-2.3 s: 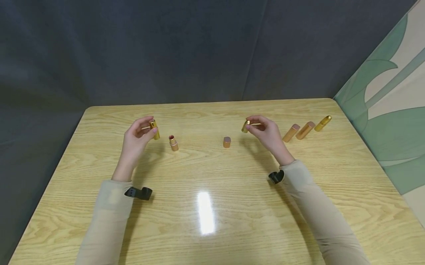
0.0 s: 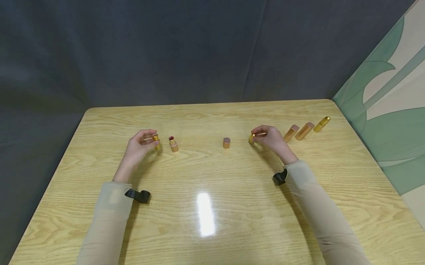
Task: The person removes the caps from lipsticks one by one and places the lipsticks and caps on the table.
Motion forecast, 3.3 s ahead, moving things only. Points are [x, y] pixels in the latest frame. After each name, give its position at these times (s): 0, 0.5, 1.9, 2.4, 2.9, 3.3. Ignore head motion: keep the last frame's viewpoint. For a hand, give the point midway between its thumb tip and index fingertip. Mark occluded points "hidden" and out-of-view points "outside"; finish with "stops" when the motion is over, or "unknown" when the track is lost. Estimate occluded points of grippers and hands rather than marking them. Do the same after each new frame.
right hand: [257, 136] [257, 138] [258, 138] [262, 133] [271, 126] [285, 122]

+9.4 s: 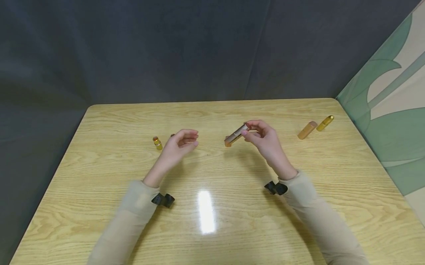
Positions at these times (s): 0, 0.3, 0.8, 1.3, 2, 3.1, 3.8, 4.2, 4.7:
rose-gold lipstick base: [230, 138] [225, 143] [218, 149] stops
rose-gold lipstick cap: [242, 130] [235, 134] [226, 139] [224, 139] stops
left hand: [202, 138] [209, 143] [218, 147] [222, 149] [225, 148] [225, 147] stops
right hand: [248, 128] [242, 132] [233, 137] [230, 137] stops

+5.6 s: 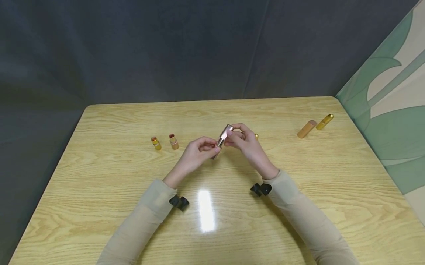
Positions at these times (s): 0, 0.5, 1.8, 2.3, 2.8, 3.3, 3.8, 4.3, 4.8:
rose-gold lipstick base: [218, 148] [210, 142] [158, 128] [143, 127] [137, 129] [137, 133] [139, 136] [140, 138] [141, 141]
rose-gold lipstick cap: [226, 132] [235, 125] [260, 118] [265, 121] [269, 124] [271, 130] [272, 134] [275, 136] [277, 136]
left hand: [224, 146] [215, 141] [163, 126] [147, 125] [141, 127] [141, 130] [143, 132] [145, 134] [146, 136]
right hand: [232, 131] [241, 124] [267, 116] [270, 119] [275, 122] [277, 128] [278, 132] [280, 134] [282, 135]

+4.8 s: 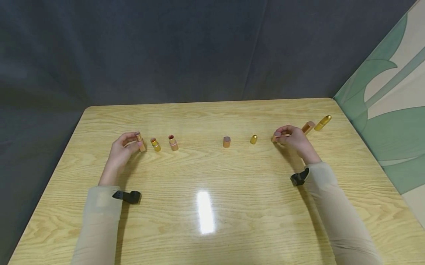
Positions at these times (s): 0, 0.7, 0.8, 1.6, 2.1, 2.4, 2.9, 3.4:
right hand: [280, 136] [281, 136] [280, 136] [281, 136] [283, 131] [289, 126] [306, 116] [321, 114]

